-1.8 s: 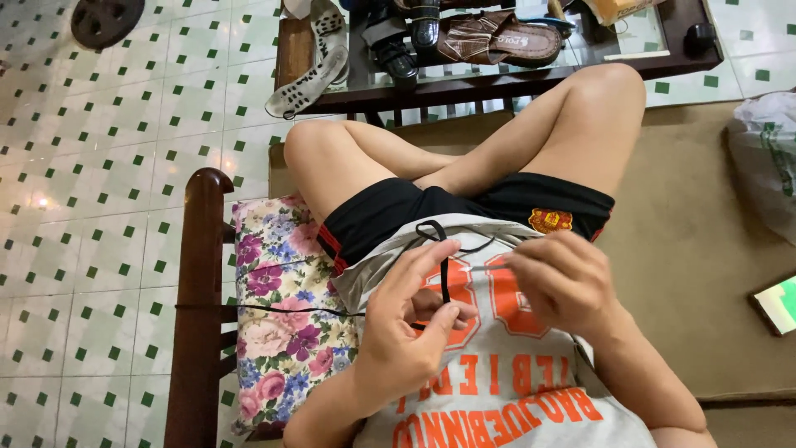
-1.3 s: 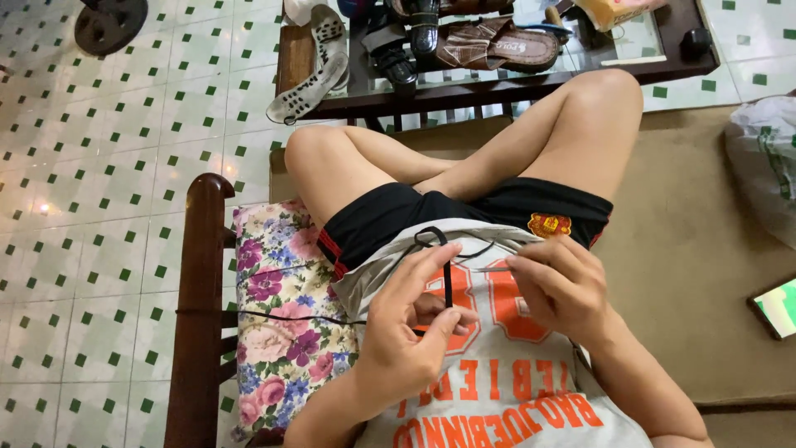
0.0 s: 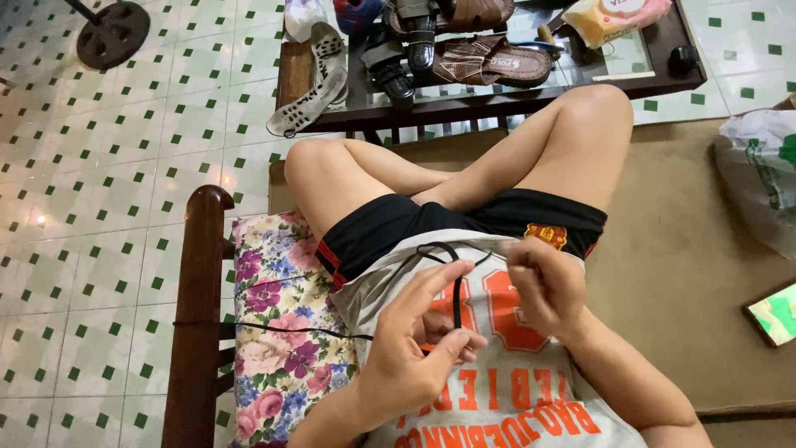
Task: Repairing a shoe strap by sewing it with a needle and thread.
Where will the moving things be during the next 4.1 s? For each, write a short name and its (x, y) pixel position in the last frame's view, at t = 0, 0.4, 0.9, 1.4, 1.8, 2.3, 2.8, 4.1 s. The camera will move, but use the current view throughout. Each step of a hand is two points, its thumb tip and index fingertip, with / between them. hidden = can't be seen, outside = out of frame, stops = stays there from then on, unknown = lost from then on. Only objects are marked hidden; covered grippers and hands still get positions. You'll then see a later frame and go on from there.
thin black strap: (456, 302) (470, 305) (459, 297) (439, 294) (440, 293) (444, 296) (444, 304) (465, 325)
thin metal tool with wooden handle: (500, 253) (499, 248) (490, 238) (483, 273) (476, 277) (474, 295) (461, 290) (471, 302)
left hand: (467, 329)/(473, 269) (478, 332)/(483, 280) (462, 318)/(470, 274) (448, 314)/(446, 261) (449, 313)/(448, 260) (452, 317)/(452, 259) (454, 325)/(458, 263) (471, 341)/(481, 276)
right hand: (508, 267)/(502, 240) (474, 250)/(460, 254) (467, 223)/(461, 223) (502, 268)/(486, 267) (498, 276)/(486, 273) (493, 289)/(479, 281) (489, 284)/(477, 275) (491, 286)/(486, 278)

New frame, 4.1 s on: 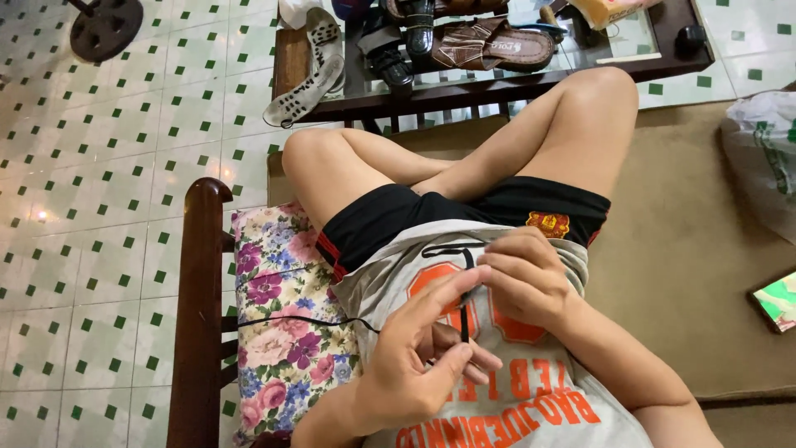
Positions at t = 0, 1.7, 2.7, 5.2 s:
thin black strap: (464, 320) (456, 294) (442, 295) (460, 285)
thin metal tool with wooden handle: (470, 295) (463, 310) (524, 398) hidden
left hand: (470, 336)/(480, 269) (461, 321)/(467, 260) (450, 320)/(447, 254) (470, 311)/(461, 245)
right hand: (490, 279)/(485, 270) (488, 309)/(471, 289) outside/(636, 412) outside/(663, 421)

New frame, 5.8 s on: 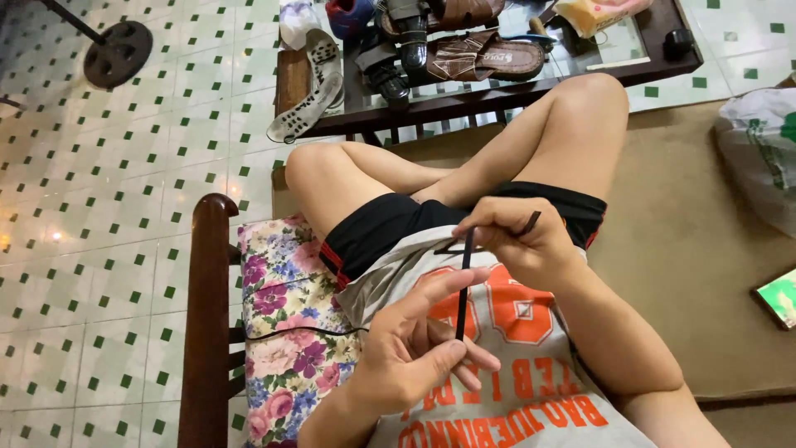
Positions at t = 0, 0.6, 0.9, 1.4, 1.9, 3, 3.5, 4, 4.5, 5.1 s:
thin black strap: (461, 309) (462, 313) (452, 302) (438, 292) (438, 291) (450, 296) (456, 305) (455, 302) (456, 309) (453, 299)
thin metal tool with wooden handle: (530, 224) (526, 214) (515, 233) (475, 280) (477, 287) (489, 285) (471, 278) (496, 276) (466, 284) (470, 310)
left hand: (472, 340)/(481, 278) (467, 341)/(476, 282) (460, 327)/(468, 268) (447, 316)/(444, 253) (445, 314)/(444, 251) (456, 320)/(460, 259) (464, 329)/(473, 267) (464, 328)/(466, 263) stops
right hand: (474, 224)/(459, 236) (477, 218)/(460, 224) (468, 246)/(470, 220) (502, 273)/(489, 273) (501, 277)/(495, 271) (504, 273)/(495, 265) (488, 260)/(482, 253) (515, 255)/(501, 250) (488, 267)/(478, 256) (488, 292)/(478, 278)

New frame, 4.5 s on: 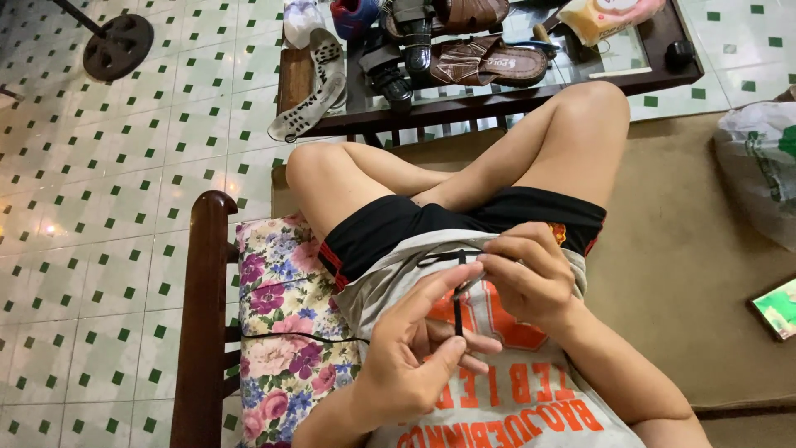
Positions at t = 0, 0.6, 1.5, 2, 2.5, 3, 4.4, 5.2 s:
thin black strap: (458, 312) (455, 302) (452, 305) (460, 297) (459, 297) (462, 286) (476, 304) (459, 298)
thin metal tool with wooden handle: (468, 287) (471, 313) (477, 292) (464, 315) (477, 287) (499, 272) (516, 223) (490, 299)
left hand: (464, 335)/(472, 270) (463, 333)/(467, 268) (454, 325)/(467, 267) (464, 322)/(476, 261) (463, 317)/(474, 262) (468, 311)/(477, 247) (475, 328)/(495, 281) (466, 317)/(478, 262)
right hand: (490, 271)/(480, 260) (489, 296)/(480, 282) (490, 283)/(479, 277) (488, 296)/(474, 291) (498, 276)/(489, 270) (522, 267)/(514, 266) (488, 218)/(477, 218) (512, 294)/(504, 294)

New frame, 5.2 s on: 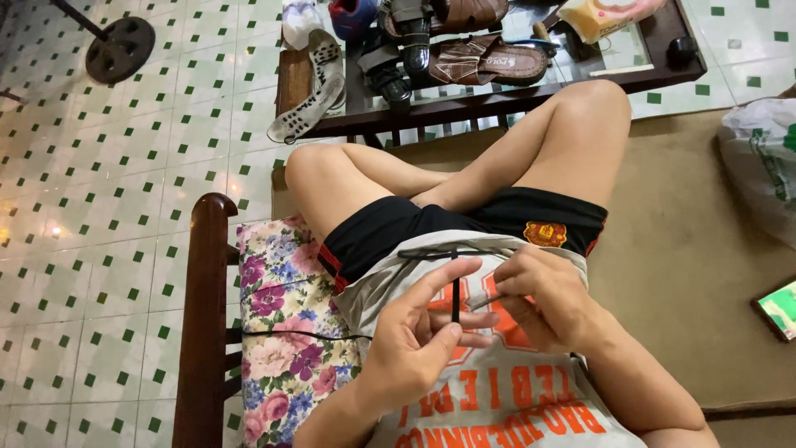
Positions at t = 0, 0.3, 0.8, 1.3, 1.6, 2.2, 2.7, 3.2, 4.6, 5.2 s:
thin black strap: (455, 300) (454, 301) (457, 301) (457, 310) (464, 315) (460, 311) (463, 326) (465, 330) (450, 307) (448, 308)
thin metal tool with wooden handle: (486, 301) (483, 298) (470, 317) (470, 294) (470, 298) (493, 298) (484, 274) (503, 301) (456, 319) (458, 318)
left hand: (462, 319)/(474, 264) (459, 321)/(474, 263) (464, 324)/(475, 265) (465, 329)/(480, 270) (473, 334)/(484, 272) (472, 333)/(487, 269) (472, 352)/(488, 282) (477, 355)/(493, 285) (459, 330)/(471, 268) (459, 329)/(471, 269)
right hand: (509, 296)/(501, 296) (511, 297)/(498, 289) (496, 303)/(488, 295) (498, 286)/(486, 277) (502, 282)/(485, 272) (510, 287)/(502, 281) (496, 280)/(488, 263) (520, 287)/(512, 278) (481, 310)/(467, 297) (471, 318)/(471, 296)

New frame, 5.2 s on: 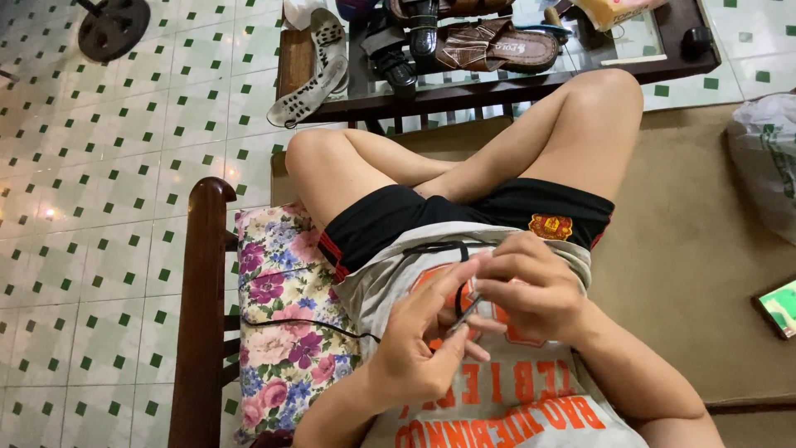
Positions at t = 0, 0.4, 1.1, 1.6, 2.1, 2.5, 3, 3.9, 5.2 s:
thin black strap: (458, 302) (460, 303) (459, 304) (467, 309) (459, 312) (472, 318) (485, 316) (462, 291) (479, 307)
thin metal tool with wooden handle: (466, 312) (470, 298) (475, 286) (472, 314) (507, 282) (535, 270) (548, 244) (474, 293) (486, 284)
left hand: (468, 324)/(482, 263) (469, 326)/(484, 264) (468, 324)/(487, 265) (478, 328)/(494, 273) (464, 333)/(488, 271) (476, 351)/(506, 287) (483, 348)/(513, 301) (470, 315)/(481, 254) (487, 329)/(504, 262)
right hand: (480, 313)/(480, 290) (505, 296)/(480, 281) (498, 275)/(490, 280) (499, 316)/(483, 292) (524, 272)/(509, 279) (508, 263)/(491, 265) (532, 218)/(521, 218) (494, 315)/(491, 286) (513, 281)/(501, 280)

